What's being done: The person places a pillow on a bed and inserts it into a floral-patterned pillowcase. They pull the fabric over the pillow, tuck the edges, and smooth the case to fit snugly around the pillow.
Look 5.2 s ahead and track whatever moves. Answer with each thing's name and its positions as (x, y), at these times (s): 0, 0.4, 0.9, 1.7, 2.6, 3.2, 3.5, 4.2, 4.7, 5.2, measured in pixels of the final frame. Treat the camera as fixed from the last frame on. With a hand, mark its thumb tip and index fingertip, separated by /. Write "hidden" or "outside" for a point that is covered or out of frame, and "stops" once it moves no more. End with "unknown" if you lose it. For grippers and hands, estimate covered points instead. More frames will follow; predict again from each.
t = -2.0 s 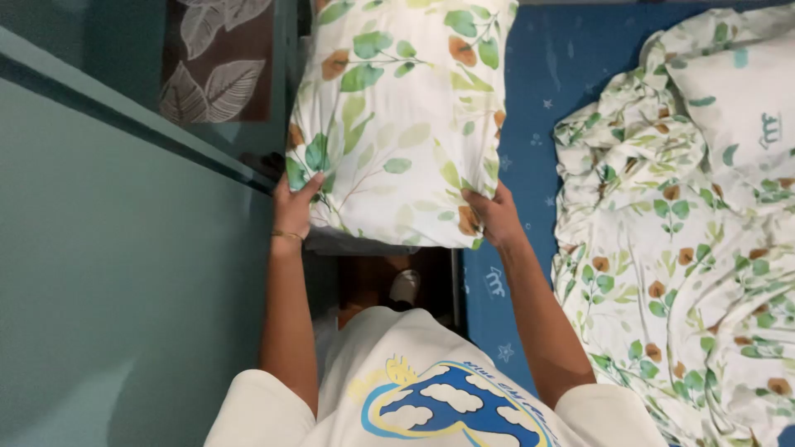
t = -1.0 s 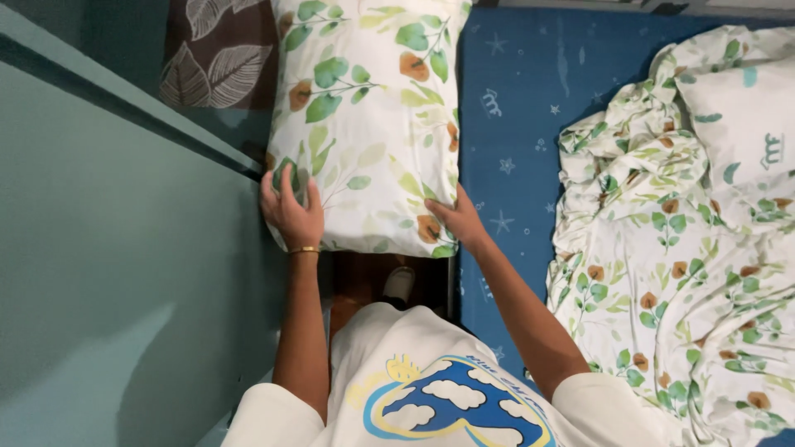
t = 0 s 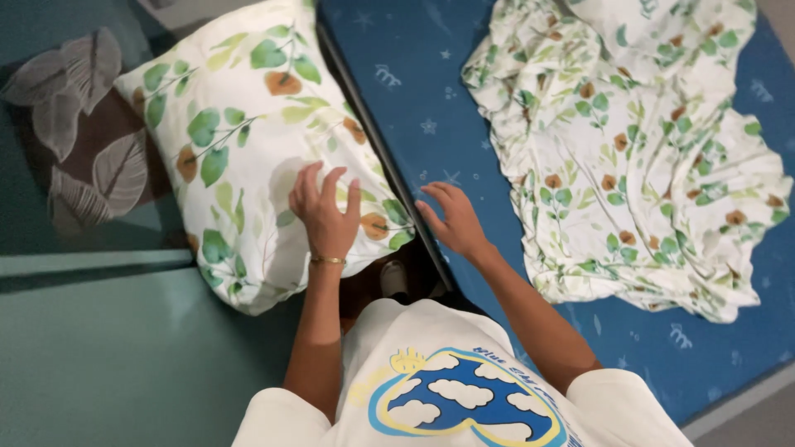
left hand: (360, 181)/(346, 169) (458, 222)/(463, 212) (530, 240)/(532, 233) (548, 241)/(547, 237) (510, 197)/(516, 182) (501, 206)/(504, 176) (502, 199)/(499, 181) (566, 150)/(570, 129) (557, 161)/(559, 136) (556, 168)/(559, 144)
right hand: (419, 207)/(421, 189) (474, 227)/(477, 215) (540, 251)/(541, 240) (555, 250)/(553, 240) (518, 209)/(533, 202) (529, 185)/(544, 175) (524, 180)/(548, 169) (535, 188)/(555, 176) (544, 181)/(561, 169) (563, 167)/(580, 153)

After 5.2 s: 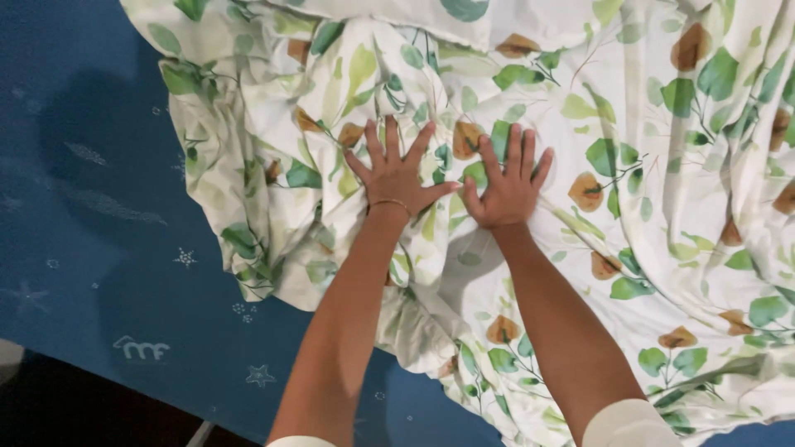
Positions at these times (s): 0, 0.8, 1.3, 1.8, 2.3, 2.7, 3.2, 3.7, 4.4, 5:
white feather-print pillow: (410, 17) outside (391, 102) (394, 147) (402, 156) (436, 196) (486, 304) (576, 368) (662, 395) (639, 362)
left hand: (454, 189)/(430, 127) (443, 14)/(439, 40) (385, 233)/(378, 234) (405, 205)/(398, 202) (457, 228)/(449, 217) (477, 330)/(475, 317) (499, 446)/(487, 436) (480, 361)/(437, 312) (509, 351)/(499, 334) (406, 270)/(394, 253)
right hand: (465, 178)/(478, 134) (469, 180)/(487, 139) (468, 203)/(493, 163) (467, 265)/(488, 232) (478, 292)/(487, 258) (533, 311)/(525, 287) (520, 326)/(535, 311) (604, 395)/(616, 383) (626, 404)/(687, 400) (545, 353)/(593, 308)

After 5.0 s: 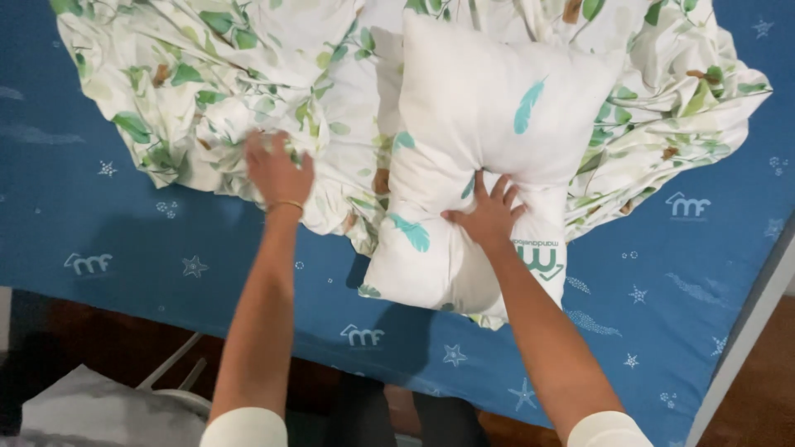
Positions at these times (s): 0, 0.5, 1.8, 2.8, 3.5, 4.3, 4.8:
white feather-print pillow: (484, 168) (472, 170) (502, 223) (471, 381) (479, 398) outside outside
floral pillowcase: (255, 124) (248, 117) (371, 166) (378, 328) (399, 392) (428, 406) (407, 417)
left hand: (305, 154)/(286, 132) (285, 112)/(269, 105) (412, 224)/(390, 210) (379, 295)/(360, 283) (381, 347)/(371, 317) (424, 359)/(404, 291) (434, 392)/(405, 321)
right hand: (441, 213)/(477, 169) (441, 216)/(476, 177) (480, 230)/(491, 223) (455, 285)/(457, 273) (453, 288)/(451, 277) (457, 335)/(454, 320) (495, 325)/(490, 311)

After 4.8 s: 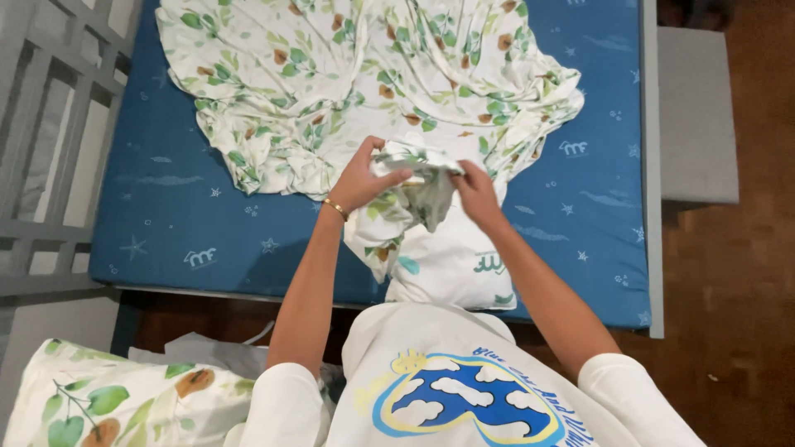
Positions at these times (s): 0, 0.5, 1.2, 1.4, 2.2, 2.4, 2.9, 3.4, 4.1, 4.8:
floral pillowcase: (400, 199) (419, 181) (435, 189) (432, 193) (437, 200) (431, 207) (429, 214) (426, 206) (388, 238) (379, 204)
left hand: (410, 177)/(389, 152) (384, 165)/(376, 160) (414, 178)/(406, 172) (407, 150)/(398, 163) (410, 135)/(404, 130) (442, 154)/(442, 166) (449, 155)/(440, 152) (421, 136)/(436, 123) (434, 140)/(448, 125) (362, 119)/(363, 128)
right hand: (452, 178)/(446, 169) (465, 149)/(467, 154) (518, 138)/(499, 136) (485, 170)/(476, 141) (492, 144)/(495, 148) (493, 149)/(487, 139) (463, 167)/(449, 152) (467, 174)/(462, 174) (411, 220)/(406, 223) (480, 186)/(472, 188)

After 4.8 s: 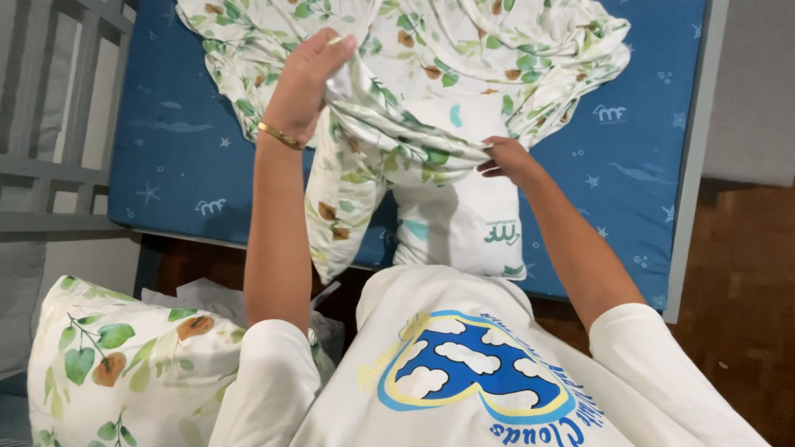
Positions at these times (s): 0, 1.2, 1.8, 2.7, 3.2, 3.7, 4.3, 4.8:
floral pillowcase: (373, 155) (383, 142) (391, 147) (382, 147) (373, 143) stops
left hand: (345, 45)/(348, 58) (263, 63)/(263, 60) (262, 88)/(268, 74) (259, 80)/(273, 80) (242, 80)/(253, 78) (248, 65)/(254, 54) (252, 56)/(251, 55) (262, 62)/(278, 62)
right hand: (485, 148)/(476, 150) (524, 106)/(522, 112) (520, 118)/(521, 114) (513, 106)/(519, 111) (513, 122)/(513, 109) (525, 105)/(525, 100) (533, 123)/(528, 115) (533, 104)/(521, 83)

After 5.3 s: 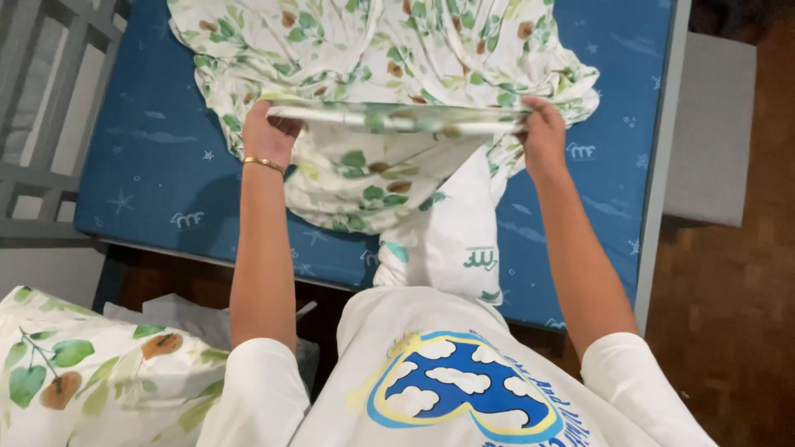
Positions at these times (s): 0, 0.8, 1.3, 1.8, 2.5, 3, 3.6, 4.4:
floral pillowcase: (379, 155) (416, 81) (382, 170) (399, 163) (400, 165) (375, 168) (345, 152) (348, 28)
left hand: (266, 96)/(269, 100) (256, 79)/(246, 47) (267, 98)/(264, 77) (283, 105)/(280, 104) (297, 139)/(304, 140) (257, 106)/(268, 120) (231, 81)/(232, 91) (297, 128)/(293, 130)
right hand: (532, 118)/(524, 98) (596, 25)/outside (517, 144)/(499, 133) (530, 129)/(518, 114) (522, 101)/(511, 87) (471, 137)/(469, 125) (459, 83)/(461, 84) outside

